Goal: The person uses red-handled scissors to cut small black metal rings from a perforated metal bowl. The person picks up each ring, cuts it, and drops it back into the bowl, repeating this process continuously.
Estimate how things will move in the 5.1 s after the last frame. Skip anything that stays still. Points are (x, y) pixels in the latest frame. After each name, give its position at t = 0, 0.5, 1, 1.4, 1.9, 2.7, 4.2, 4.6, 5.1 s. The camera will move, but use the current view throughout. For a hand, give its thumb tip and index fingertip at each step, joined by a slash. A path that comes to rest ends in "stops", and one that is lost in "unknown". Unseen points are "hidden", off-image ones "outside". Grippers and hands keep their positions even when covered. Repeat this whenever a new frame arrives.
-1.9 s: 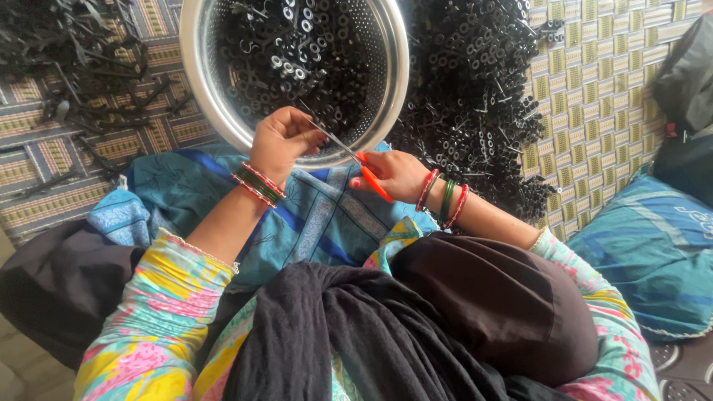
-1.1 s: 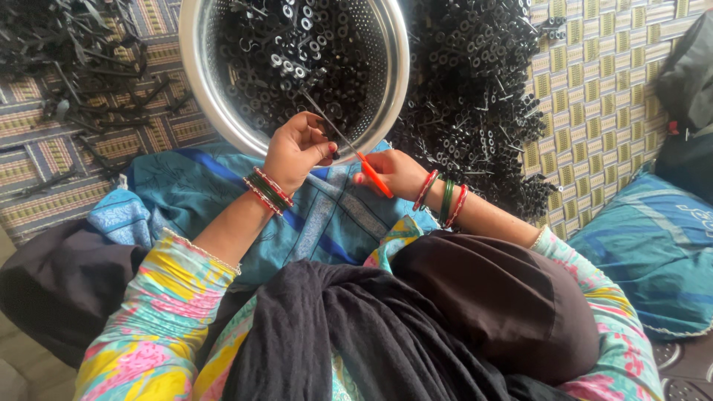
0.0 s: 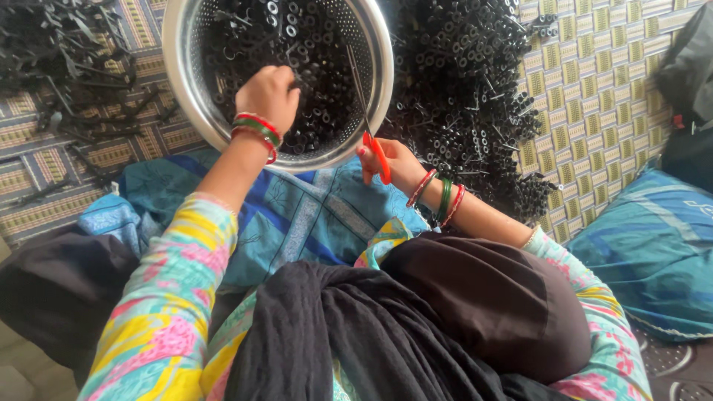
red-handled scissors: (368, 123) (348, 142) (341, 151) (342, 151) (342, 150) (341, 154) (349, 140) (346, 138) (343, 151)
black ring cluster on a stem: (294, 85) (281, 117) (293, 129) (302, 139) (309, 144) (304, 138) hidden hidden hidden
black ring cluster on a stem: hidden hidden hidden hidden hidden hidden hidden (255, 95) (284, 115)
left hand: (312, 73)/(298, 62) (295, 110)/(292, 95) (320, 129)/(304, 116) (326, 141)/(316, 123) (332, 151)/(332, 136) (320, 127)/(312, 120) (325, 75)/(303, 43) (279, 86)/(253, 52) (303, 114)/(294, 98)
right hand: (350, 145)/(352, 158) (343, 174)/(360, 175) (343, 184)/(368, 170) (346, 184)/(365, 174) (342, 181)/(361, 172) (342, 187)/(365, 182) (346, 166)/(360, 183) (344, 168)/(358, 180) (338, 182)/(357, 161)

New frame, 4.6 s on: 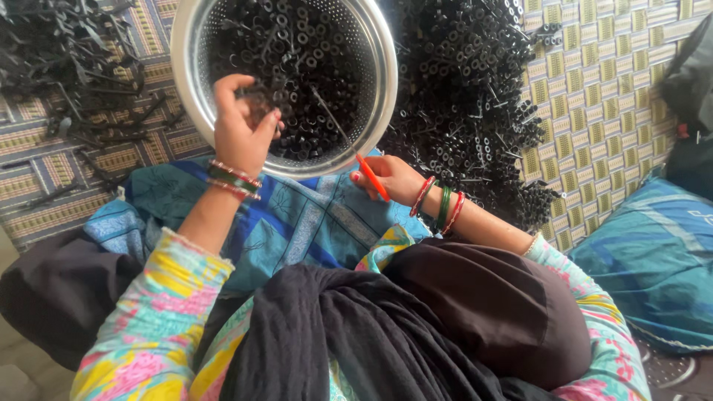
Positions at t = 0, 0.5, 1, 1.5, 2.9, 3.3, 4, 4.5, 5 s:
red-handled scissors: (350, 145) (346, 158) (337, 159) (337, 153) (338, 156) (338, 152) (344, 139) (343, 137) (343, 145)
black ring cluster on a stem: (261, 102) (288, 122) (290, 137) (303, 145) (310, 150) (317, 160) hidden hidden hidden
black ring cluster on a stem: hidden hidden hidden hidden hidden hidden hidden (257, 65) (280, 117)
left hand: (284, 94)/(259, 60) (307, 122)/(298, 106) (320, 133)/(309, 116) (330, 150)/(325, 129) (322, 133)/(315, 125) (329, 142)/(323, 134) (248, 35)/(260, 13) (277, 54)/(281, 37) (295, 99)/(300, 94)
right hand: (347, 174)/(361, 186) (341, 188)/(360, 167) (336, 188)/(346, 169) (336, 188)/(348, 167) (334, 184)/(350, 187) (336, 177)/(345, 190) (341, 167)/(352, 186) (337, 167)/(348, 182) (340, 177)/(360, 175)

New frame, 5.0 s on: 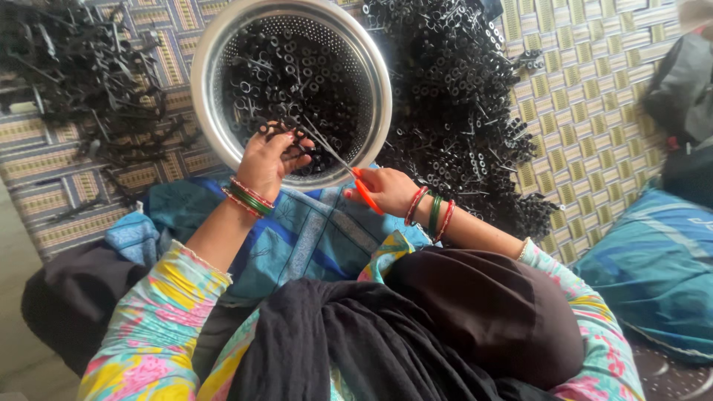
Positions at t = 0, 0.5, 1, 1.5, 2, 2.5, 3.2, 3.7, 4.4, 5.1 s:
black ring cluster on a stem: (286, 136) (296, 148) (306, 158) (313, 164) (289, 127) (307, 160) (327, 176) hidden hidden hidden
left hand: (299, 120)/(304, 115) (325, 145)/(318, 135) (331, 159)/(320, 145) (334, 170)/(334, 154) (305, 128)/(303, 117) (323, 145)/(317, 140) (335, 157)/(329, 151) (120, 63)/(173, 77) (255, 116)/(252, 84) (302, 137)/(299, 121)
right hand: (343, 193)/(361, 192) (344, 199)/(363, 192) (344, 200)/(361, 192) (343, 200)/(361, 196) (341, 185)/(353, 198) (338, 204)/(351, 196) (336, 186)/(347, 203) (345, 188)/(362, 205) (343, 187)/(358, 203) (349, 197)/(364, 188)

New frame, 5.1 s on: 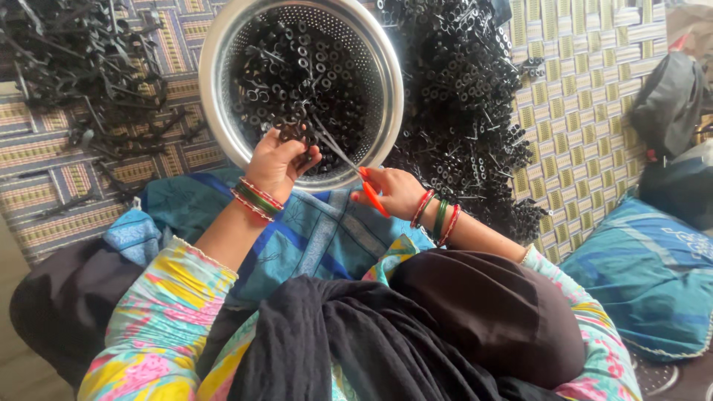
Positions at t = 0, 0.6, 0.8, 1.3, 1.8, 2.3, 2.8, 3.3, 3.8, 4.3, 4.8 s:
black ring cluster on a stem: (295, 133) (302, 150) (310, 158) (317, 162) (307, 138) (312, 159) (298, 142) (296, 123) (332, 178) hidden hidden
left hand: (310, 135)/(308, 118) (329, 149)/(319, 136) (336, 157)/(329, 140) (342, 166)/(342, 148) (322, 136)/(323, 128) (331, 143)/(325, 140) (305, 121)/(299, 114) (305, 127)/(296, 121) (341, 162)/(336, 154) (184, 91)/(174, 62) (282, 127)/(279, 136)
right hand: (352, 197)/(366, 187) (346, 198)/(365, 193) (345, 198)/(363, 191) (343, 197)/(358, 187) (347, 184)/(356, 195) (344, 204)/(353, 195) (349, 185)/(355, 198) (348, 191)/(359, 210) (346, 189)/(351, 201) (352, 174)/(361, 199) (350, 178)/(357, 196)

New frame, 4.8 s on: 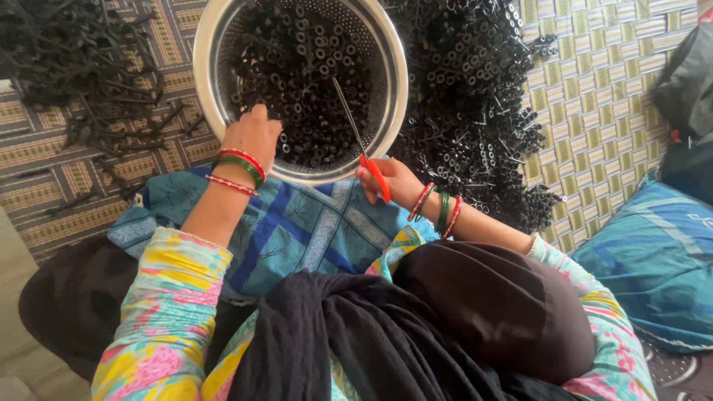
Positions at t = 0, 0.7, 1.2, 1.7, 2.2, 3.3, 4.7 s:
red-handled scissors: (361, 145) (365, 136) (358, 139) (337, 157) (335, 161) (351, 146) (343, 159)
black ring cluster on a stem: hidden hidden (298, 111) (292, 132) (296, 137) (298, 131) (324, 152)
left hand: (283, 118)/(280, 127) (280, 116)/(278, 120) (312, 106)/(312, 101) (314, 133)/(307, 113) (323, 143)/(314, 123) (311, 126)/(311, 109) (337, 144)/(332, 132)
right hand: (354, 169)/(362, 187) (348, 168)/(346, 171) (355, 167)/(361, 170) (346, 177)/(350, 169) (332, 176)/(340, 171) (345, 172)/(357, 186) (342, 185)/(355, 189)

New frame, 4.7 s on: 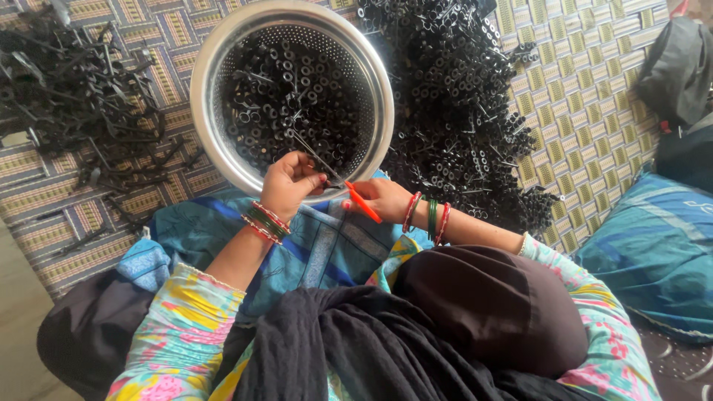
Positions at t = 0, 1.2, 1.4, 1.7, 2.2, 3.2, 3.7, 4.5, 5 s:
red-handled scissors: (339, 178) (349, 168) (351, 168) (363, 161) (358, 151) (342, 177) (342, 181) (344, 176) (346, 166)
black ring cluster on a stem: hidden hidden hidden hidden (316, 156) (301, 164) (309, 170) (312, 172) (297, 148)
left hand: (331, 164)/(325, 153) (328, 76)/(312, 45) (330, 74)/(303, 27) (317, 136)/(299, 100) (332, 175)/(320, 130) (326, 164)/(317, 149) (333, 176)/(324, 160) (325, 178)/(332, 166) (308, 146)/(303, 138)
right hand: (339, 203)/(352, 206) (349, 194)/(366, 211) (349, 195)/(367, 212) (356, 188)/(368, 205) (352, 191)/(348, 180) (352, 203)/(359, 185) (349, 211)/(354, 188) (348, 206)/(363, 200) (347, 200)/(353, 186)

